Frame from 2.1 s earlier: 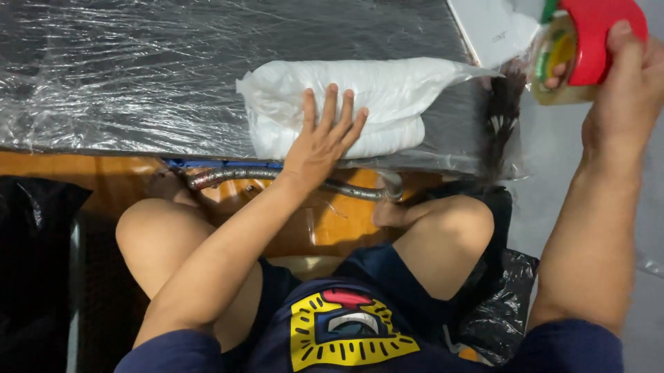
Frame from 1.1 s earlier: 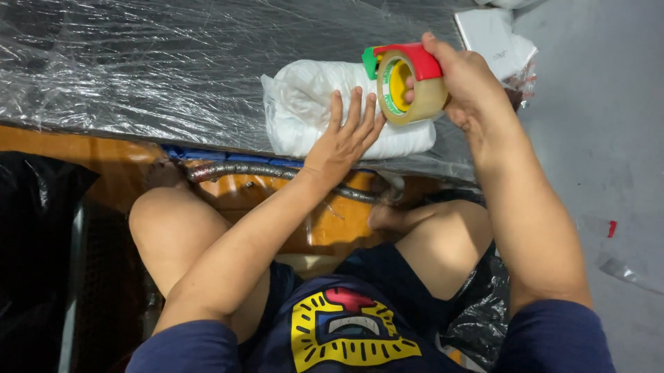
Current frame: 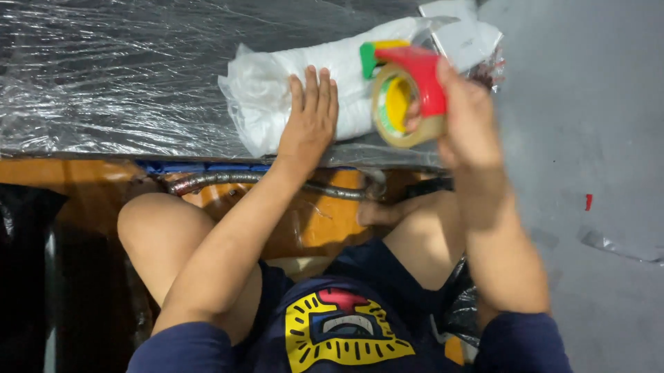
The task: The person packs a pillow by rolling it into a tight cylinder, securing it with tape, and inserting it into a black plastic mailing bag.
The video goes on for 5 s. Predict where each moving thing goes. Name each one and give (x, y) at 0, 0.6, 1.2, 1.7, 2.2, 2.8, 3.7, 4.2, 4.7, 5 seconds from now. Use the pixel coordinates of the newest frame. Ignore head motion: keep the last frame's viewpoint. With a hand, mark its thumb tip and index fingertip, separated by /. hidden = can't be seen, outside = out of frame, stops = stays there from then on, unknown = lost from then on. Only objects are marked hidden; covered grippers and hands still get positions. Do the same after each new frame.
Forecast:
white rolled pillow in plastic wrap: (322, 95) (325, 103) (325, 105) (328, 101) (327, 102) (326, 101) (328, 102) (330, 107) stops
red and yellow tape dispenser: (405, 95) (376, 40) (362, 60) (359, 69) (361, 77) (377, 122) (364, 210) (361, 201) (359, 197) (363, 189)
left hand: (325, 113)/(329, 80) (336, 127)/(344, 102) (335, 127)/(342, 96) (334, 121)/(336, 92) (335, 121)/(336, 92) (331, 117)/(331, 88) (336, 141)/(326, 82) (341, 156)/(329, 87) (348, 156)/(330, 95) (349, 150)/(330, 95)
right hand: (445, 65)/(416, 69) outside/(381, 12) (372, 17)/(358, 39) (369, 36)/(350, 50) (373, 58)/(357, 65) (392, 119)/(379, 117) (376, 227)/(367, 216) (370, 216)/(361, 206) (367, 203)/(359, 202) (369, 184)/(358, 183)

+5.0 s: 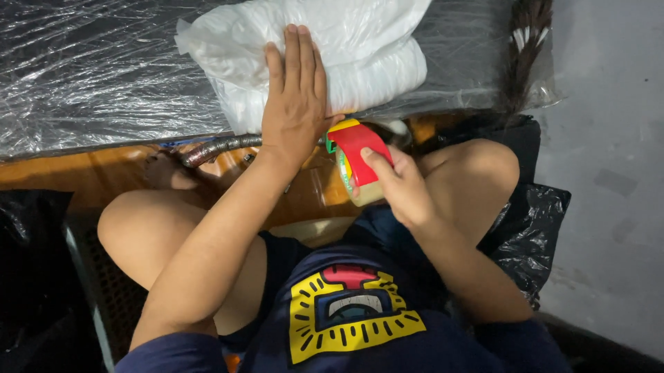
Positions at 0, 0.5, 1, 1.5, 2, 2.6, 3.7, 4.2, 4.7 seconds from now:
white rolled pillow in plastic wrap: (311, 62) (317, 55) (311, 50) (311, 47) (322, 47) (341, 43) (287, 65) stops
red and yellow tape dispenser: (360, 161) (385, 185) (497, 33) (485, 50) stops
black plastic mailing bag: hidden hidden hidden hidden hidden hidden (595, 245) (514, 239) outside
left hand: (343, 111)/(308, 42) (340, 111)/(310, 39) (336, 114)/(312, 43) (338, 111)/(312, 43) (333, 117)/(311, 32) (329, 94)/(264, 40) (304, 26)/(296, 48) unknown
right hand: (366, 154)/(354, 152) (403, 183)/(392, 179) (475, 51)/(498, 48) outside (321, 12)/outside (374, 28)/outside (563, 150)/(574, 145) (531, 250)/(536, 253) (636, 229)/(649, 232)

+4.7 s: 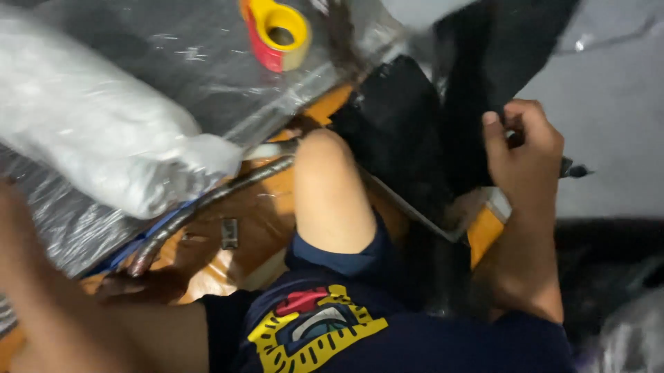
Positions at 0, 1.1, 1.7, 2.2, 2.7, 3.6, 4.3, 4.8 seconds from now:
black plastic mailing bag: (498, 73) outside hidden hidden outside outside outside outside
left hand: (9, 183)/(18, 189) outside outside outside outside outside outside outside
right hand: (492, 119)/(503, 116) outside outside outside outside outside outside outside

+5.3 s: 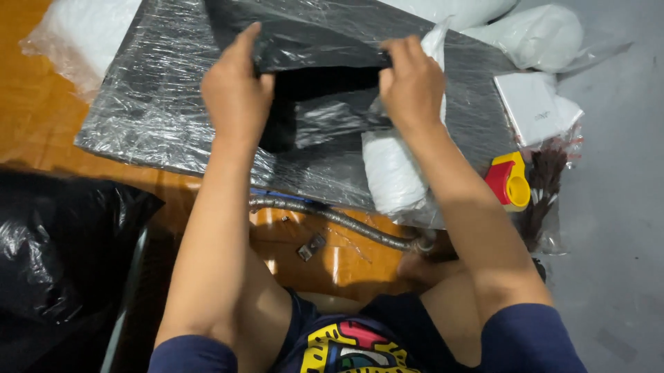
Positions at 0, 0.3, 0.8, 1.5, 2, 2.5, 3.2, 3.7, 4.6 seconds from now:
white rolled pillow in plastic wrap: (399, 155) (399, 155) (414, 136) (436, 152) (438, 239) (381, 211) (371, 200) (384, 167) (405, 183)
black plastic mailing bag: (316, 78) (322, 100) (319, 99) (319, 94) (315, 87) (322, 88) (313, 63) (398, 45) (420, 66)
left hand: (256, 78)/(254, 26) (286, 56)/(276, 74) (284, 57)/(279, 52) (296, 60)/(289, 56) (311, 64)/(306, 55) (323, 105)/(328, 97) (330, 98)/(334, 82) (354, 117)/(340, 60) (401, 141)/(390, 143)
right hand: (394, 70)/(385, 47) (392, 89)/(435, 52) (416, 155)/(447, 127) (466, 184)/(473, 150) (531, 291)/(491, 231) (464, 253)/(417, 184) (427, 243)/(412, 186) (391, 225)/(440, 158) (384, 213)/(461, 159)

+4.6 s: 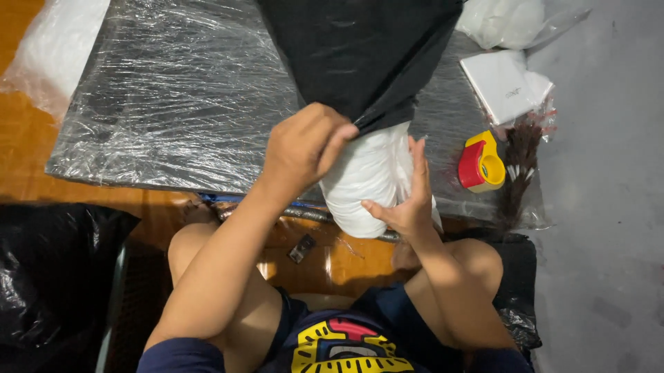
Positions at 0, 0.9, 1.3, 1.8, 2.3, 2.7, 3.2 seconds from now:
white rolled pillow in plastic wrap: (368, 171) (342, 152) (337, 170) (335, 177) (335, 164) (345, 140) (341, 144)
black plastic mailing bag: (358, 57) (383, 64) (378, 77) (362, 91) (347, 86) (333, 70) (335, 79)
left hand: (352, 130)/(344, 133) (345, 127)/(307, 51) (336, 158)/(304, 79) (330, 176)/(295, 110) (334, 142)/(303, 117) (298, 105)/(280, 112) (310, 114)/(280, 113)
right hand: (359, 204)/(423, 142) (340, 166)/(381, 126) (396, 128)/(429, 94) (357, 151)/(376, 121) (365, 134)/(381, 122) (392, 140)/(392, 119) (382, 156)/(381, 134)

